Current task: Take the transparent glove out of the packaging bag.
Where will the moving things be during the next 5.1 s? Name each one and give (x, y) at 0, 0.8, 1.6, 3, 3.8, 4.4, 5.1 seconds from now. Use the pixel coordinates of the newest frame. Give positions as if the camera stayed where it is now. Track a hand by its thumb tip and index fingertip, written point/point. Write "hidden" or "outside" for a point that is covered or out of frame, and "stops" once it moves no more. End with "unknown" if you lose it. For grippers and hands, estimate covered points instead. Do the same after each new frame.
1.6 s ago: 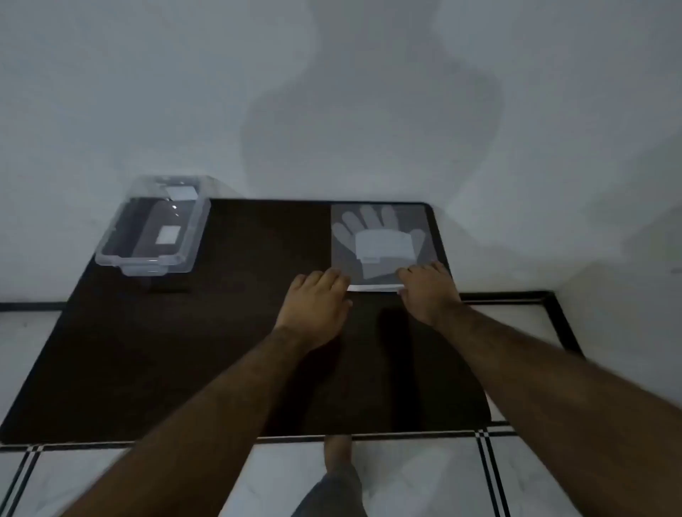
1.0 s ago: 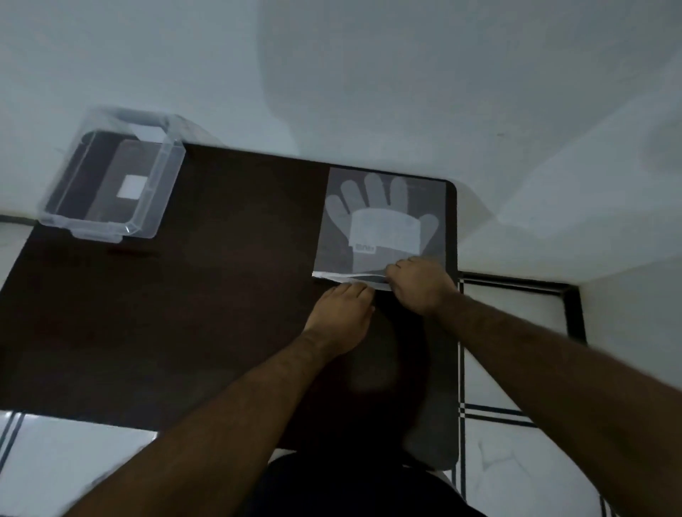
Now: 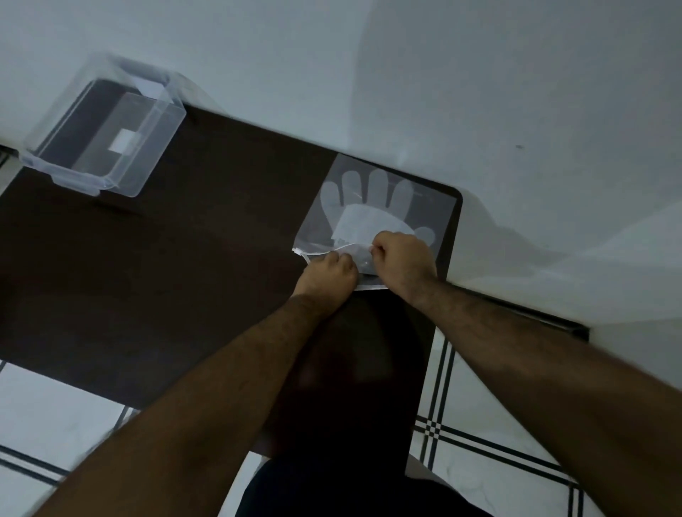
transparent plastic glove: (368, 220) (357, 238) (334, 341) (288, 373) stops
frosted zip packaging bag: (375, 222) (377, 236) (372, 237) (356, 247) stops
left hand: (344, 273)/(345, 269) (347, 287)/(355, 280) (292, 384)/(301, 375) (185, 447)/(195, 425) (205, 412)/(215, 406) (205, 405)/(214, 401) (237, 406)/(243, 394)
right hand: (373, 243)/(377, 250) (363, 242)/(366, 227) (363, 244)/(369, 219) (216, 444)/(233, 413) (241, 412)/(246, 416) (239, 412)/(239, 419) (250, 409)/(251, 412)

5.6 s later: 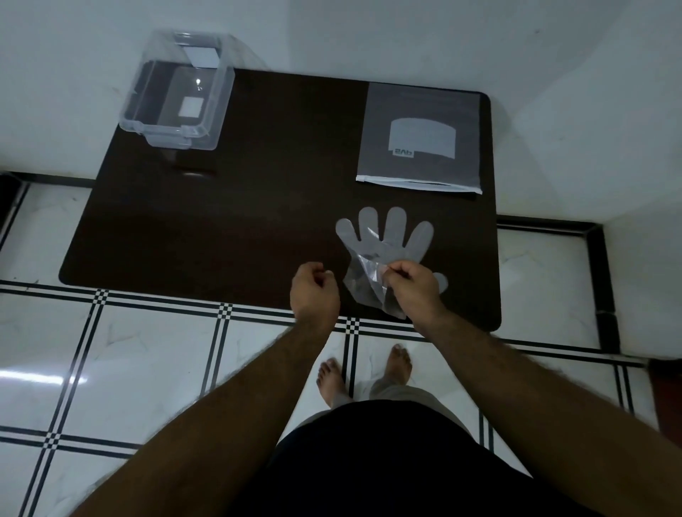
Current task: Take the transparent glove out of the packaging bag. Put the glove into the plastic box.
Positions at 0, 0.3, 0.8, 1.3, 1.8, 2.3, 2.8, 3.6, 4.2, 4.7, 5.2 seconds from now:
transparent plastic glove: (382, 260) (384, 258) (386, 257) (399, 252) (426, 234) (482, 206) (475, 189) (412, 128) (259, 132) (146, 93) (119, 17)
transparent plastic glove: hidden hidden hidden (364, 250) (373, 256) (390, 268) (385, 270) stops
left hand: (328, 275)/(321, 265) (367, 295)/(373, 284) (369, 292)/(378, 277) (385, 295)/(394, 278) (382, 299)/(390, 282) (389, 287)/(389, 278) (467, 167)/(486, 117) (407, 74)/(408, 83) (199, 87)/(201, 86) (76, 33)/(69, 29) outside
right hand: (385, 269)/(383, 272) (388, 266)/(385, 270) (394, 261)/(390, 266) (415, 254)/(410, 256) (463, 230)/(457, 230) (507, 178)/(498, 179) (492, 130)/(482, 136) (458, 76)/(454, 75) (274, 87)/(271, 78) (165, 44)/(160, 35) outside

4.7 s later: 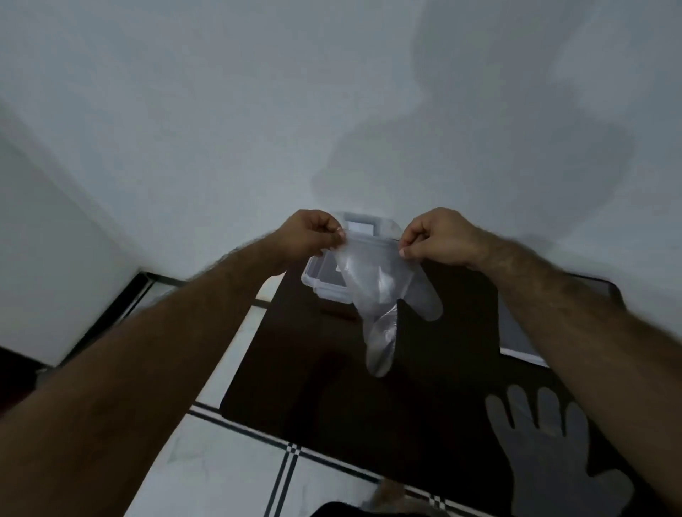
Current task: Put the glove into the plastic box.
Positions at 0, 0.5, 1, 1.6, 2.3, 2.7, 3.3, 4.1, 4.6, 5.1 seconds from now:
transparent plastic glove: (378, 286) (347, 218) (332, 182) (349, 209) (348, 251) (345, 257) (344, 259) stops
left hand: (339, 242)/(338, 240) (328, 182)/(323, 184) (315, 166)/(313, 171) (326, 234)/(327, 235) (324, 265)/(327, 267) (324, 274)/(325, 276) (328, 273)/(318, 282) (328, 285)/(312, 288) unknown
right hand: (405, 256)/(403, 250) (382, 195)/(381, 191) (372, 193)/(370, 191) (361, 252)/(361, 252) (362, 282)/(359, 278) (355, 284)/(354, 288) (357, 282)/(357, 277) (361, 271)/(356, 261) (352, 253)/(344, 236) (385, 261)/(378, 253)

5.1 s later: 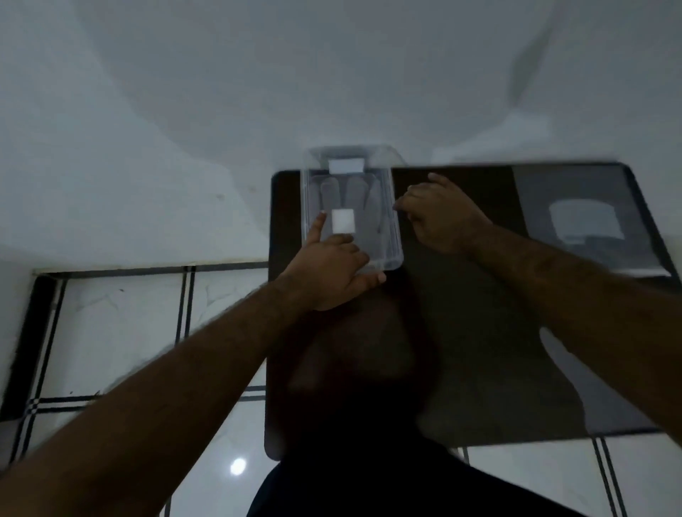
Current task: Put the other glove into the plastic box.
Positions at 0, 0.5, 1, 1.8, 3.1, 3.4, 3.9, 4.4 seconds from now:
transparent plastic glove: (602, 392) (602, 392) (583, 366) (552, 349) (353, 154) (346, 193) (341, 161) (346, 143)
left hand: (381, 272)/(361, 271) (527, 383)/(516, 376) (609, 465)/(607, 426) (533, 347)/(534, 339) (314, 160)/(319, 156) (320, 197)/(318, 197) (304, 112)/(306, 115) (310, 138)/(304, 137)
right hand: (416, 219)/(399, 206) (557, 381)/(541, 357) (648, 457)/(631, 427) (607, 331)/(598, 321) (394, 157)/(385, 145) (379, 197)/(373, 195) (368, 118)/(364, 116) (388, 138)/(384, 139)

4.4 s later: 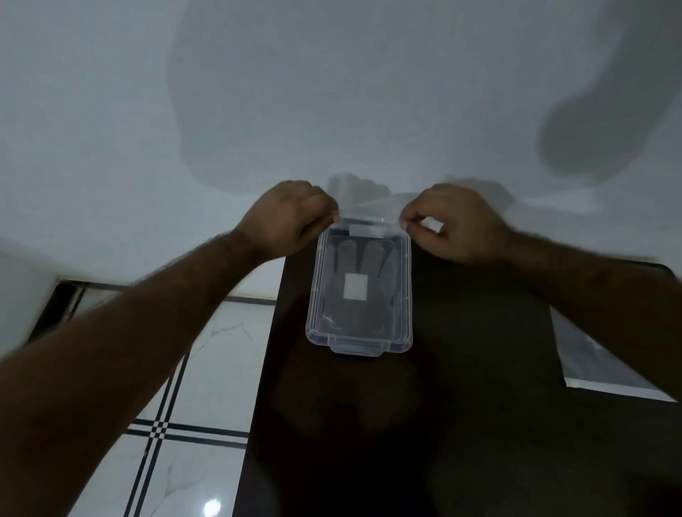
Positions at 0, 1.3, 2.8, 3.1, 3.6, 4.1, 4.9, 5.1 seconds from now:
transparent plastic glove: (370, 215) (361, 282) (363, 288) (364, 288) (365, 287) (365, 288) (359, 279) (362, 280)
left hand: (332, 215)/(327, 210) (333, 313)/(325, 309) (331, 322)/(330, 315) (335, 320)/(331, 314) (357, 318)/(339, 311) (355, 317)/(342, 308) (341, 289)/(340, 281) (342, 285)/(354, 273)
right hand: (410, 225)/(407, 224) (383, 325)/(385, 318) (338, 270)/(339, 262) (342, 262)/(341, 237) (364, 266)/(360, 264) (366, 266)/(361, 249) (371, 305)/(372, 293) (375, 309)/(374, 295)

